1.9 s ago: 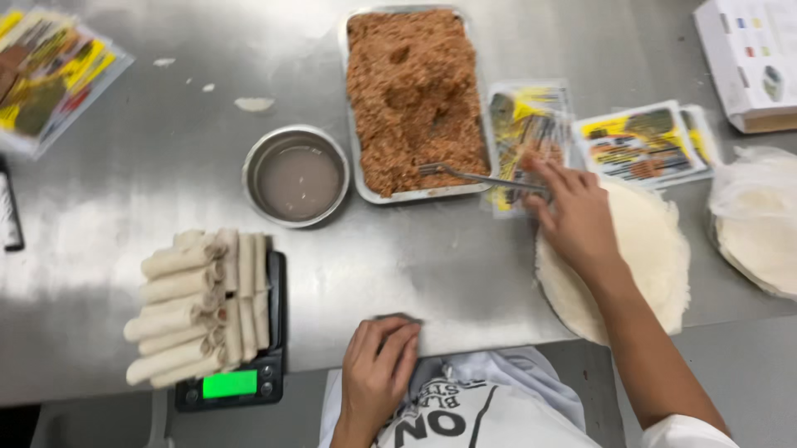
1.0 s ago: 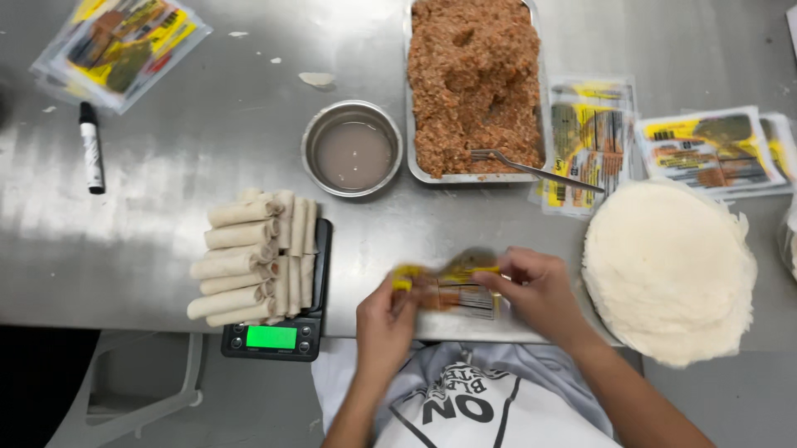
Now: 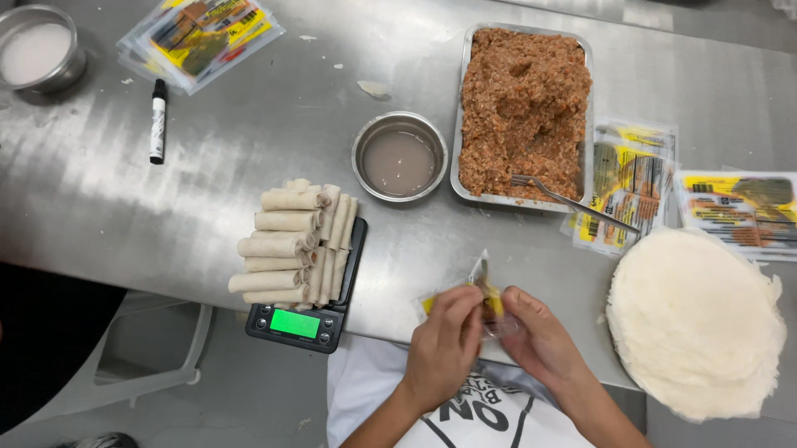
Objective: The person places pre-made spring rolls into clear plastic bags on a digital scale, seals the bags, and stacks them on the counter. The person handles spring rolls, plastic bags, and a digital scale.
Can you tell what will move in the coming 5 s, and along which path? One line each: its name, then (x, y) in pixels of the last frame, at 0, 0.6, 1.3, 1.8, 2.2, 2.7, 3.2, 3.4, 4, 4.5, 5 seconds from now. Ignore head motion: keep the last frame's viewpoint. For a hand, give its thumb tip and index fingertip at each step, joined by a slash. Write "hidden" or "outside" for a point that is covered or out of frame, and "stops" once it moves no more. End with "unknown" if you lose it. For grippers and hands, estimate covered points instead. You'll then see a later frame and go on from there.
clear plastic bag with yellow label: (473, 299) (464, 292) (467, 250) (466, 281) (479, 301) (455, 308) stops
bunch of spring rolls: hidden hidden hidden hidden hidden (237, 301) (281, 323) (282, 332) (255, 353) (257, 350) (249, 346)
left hand: (480, 313)/(478, 295) (447, 284)/(444, 258) (482, 329)/(507, 292) (529, 364)/(545, 351) (477, 345)/(441, 263) (260, 301)/(263, 277) (296, 327)/(276, 301) (280, 346)/(275, 310) (266, 350)/(265, 320) (284, 342)/(272, 316) (274, 337)/(255, 310)
right hand: (506, 297)/(508, 312) (491, 315)/(475, 315) (506, 282)/(477, 265) (479, 267)/(466, 256) (516, 326)/(484, 292) (322, 282)/(298, 263) (291, 338)/(276, 323) (301, 358)/(281, 333) (275, 332)/(261, 318) (284, 356)/(266, 332) (277, 323)/(256, 305)

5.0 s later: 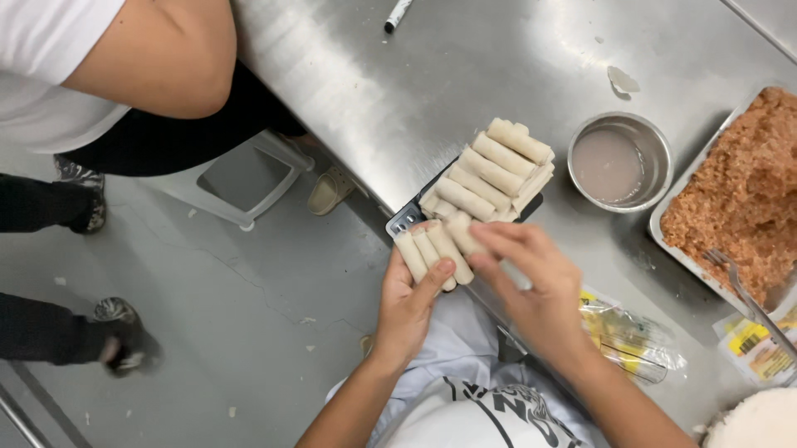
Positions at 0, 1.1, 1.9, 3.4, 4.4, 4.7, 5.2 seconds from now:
clear plastic bag with yellow label: (613, 333) (631, 323) (553, 314) (559, 304) (597, 297) (621, 305) (605, 301)
bunch of spring rolls: (438, 253) (654, 350) (530, 325) (520, 291) stops
bunch of spring rolls: hidden hidden hidden (449, 228) (676, 399) (613, 337) (600, 290)
left hand: (451, 257)/(433, 220) (621, 317)/(636, 301) (654, 380)/(655, 388) (449, 232)/(439, 197) (625, 368)/(650, 362) (661, 378)/(677, 366) (568, 264)/(576, 248)
right hand: (480, 250)/(481, 224) (682, 395)/(671, 338) (557, 338)/(560, 301) (518, 200)/(510, 182) (664, 437)/(676, 401) (615, 369)/(633, 342) (602, 321)/(615, 299)

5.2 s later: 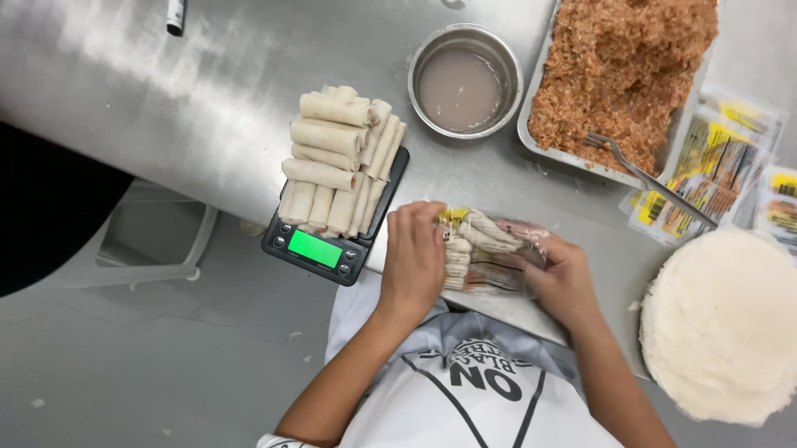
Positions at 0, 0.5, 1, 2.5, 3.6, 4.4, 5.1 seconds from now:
clear plastic bag with yellow label: (479, 251) (451, 245) (431, 245) (454, 262) stops
bunch of spring rolls: hidden hidden hidden (243, 220) (250, 230) (276, 245) (263, 242)
left hand: (438, 224)/(441, 205) (506, 220)/(502, 226) (504, 229)/(495, 224) (240, 223)/(239, 192) (267, 226)/(269, 189) (293, 242)/(296, 205) (294, 236)/(272, 199)
right hand: (501, 261)/(504, 235) (500, 249)/(541, 203) (523, 239)/(516, 189) (305, 190)/(313, 171) (305, 183)/(290, 151) (324, 255)/(312, 221) (309, 216)/(297, 186)

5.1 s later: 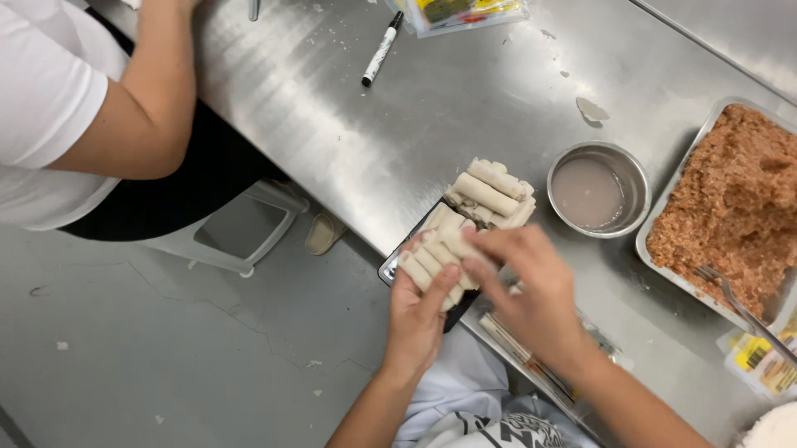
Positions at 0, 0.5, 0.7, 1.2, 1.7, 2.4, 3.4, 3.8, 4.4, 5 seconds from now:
clear plastic bag with yellow label: (548, 355) (548, 355) (548, 355) (563, 332) (575, 334) (572, 338) (566, 335) stops
bunch of spring rolls: (438, 264) (538, 301) (603, 359) (688, 397) (672, 418) (623, 363) (617, 375) hidden hidden hidden
bunch of spring rolls: hidden (484, 180) (484, 180) (484, 180) (484, 180) (484, 180) (492, 182) (597, 335) (594, 393) (616, 382)
left hand: (453, 267)/(434, 231) (539, 310)/(516, 274) (597, 382)/(578, 327) (620, 395)/(608, 361) (633, 397)/(625, 388) (575, 315)/(603, 302) (528, 214)/(534, 188) (627, 356)/(625, 322) (605, 410)/(602, 347) (619, 341)/(613, 292)
right hand: (477, 255)/(479, 228) (541, 336)/(562, 289) (592, 404)/(630, 357) (665, 431)/(695, 395) outside/(677, 410) (616, 393)/(612, 345) (671, 383)/(684, 361) (630, 377)/(653, 363) (609, 424)/(621, 378) (612, 390)/(641, 376)

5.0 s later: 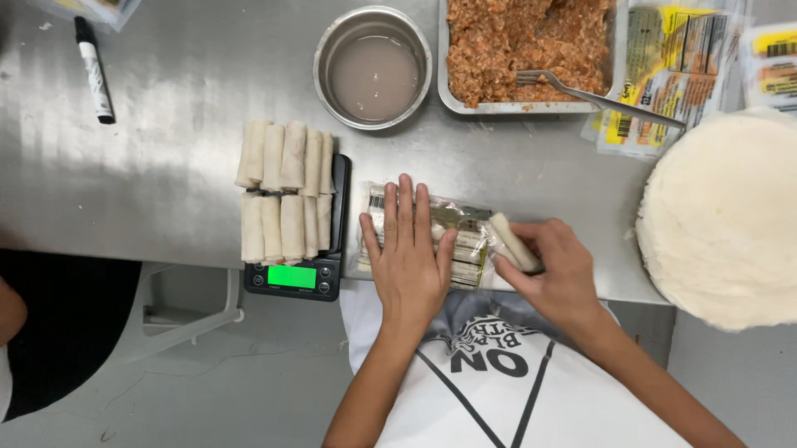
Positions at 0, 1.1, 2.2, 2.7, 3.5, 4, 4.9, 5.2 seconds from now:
clear plastic bag with yellow label: (430, 239) (432, 241) (429, 234) (427, 238) outside outside outside outside
clear plastic bag with yellow label: (660, 81) (660, 81) (660, 81) (660, 81) (660, 81) (660, 81) (491, 241) (475, 283)
bunch of spring rolls: (514, 243) (485, 223) hidden hidden hidden hidden hidden hidden
left hand: (455, 228)/(424, 186) (462, 232)/(420, 187) (504, 220)/(497, 210) (466, 236)/(465, 200) (469, 251)/(472, 235) (475, 240)/(474, 225) (510, 277)/(496, 215) (465, 262)/(450, 243)
right hand: (500, 260)/(517, 231) (504, 241)/(520, 219) (506, 251)/(523, 197) (483, 295)/(508, 220) outside outside (526, 293)/(532, 282) (502, 267)/(508, 259)

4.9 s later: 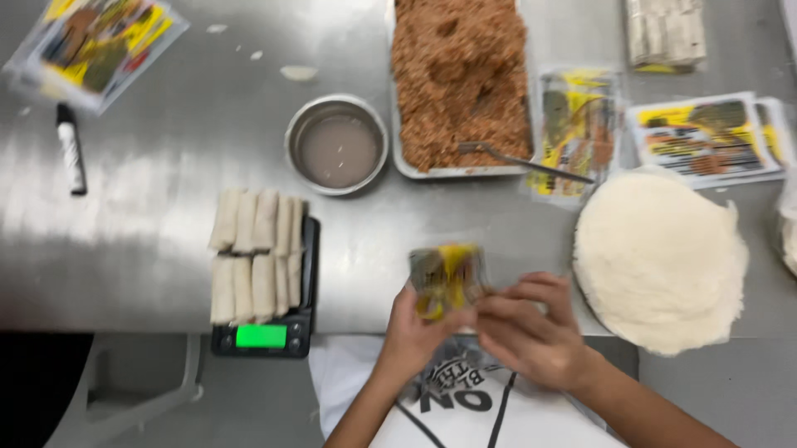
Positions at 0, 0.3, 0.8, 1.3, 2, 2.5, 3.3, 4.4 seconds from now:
clear plastic bag with yellow label: (446, 281) (439, 317) (402, 266) (436, 251) (422, 278) (410, 283) stops
bunch of spring rolls: hidden hidden hidden hidden (269, 295) (260, 295) (322, 331) (246, 381)
left hand: (465, 313)/(450, 259) (424, 303)/(410, 286) (394, 293)/(398, 280) (485, 322)/(490, 311) (415, 326)/(375, 263) (238, 376)/(236, 372) (298, 351)/(314, 315) (259, 376)/(253, 348)
right hand: (481, 328)/(485, 317) (459, 305)/(463, 298) (443, 289)/(443, 284) (411, 232)/(400, 228) (525, 234)/(517, 226) (274, 319)/(233, 299) (333, 358)/(340, 316) (278, 393)/(258, 366)

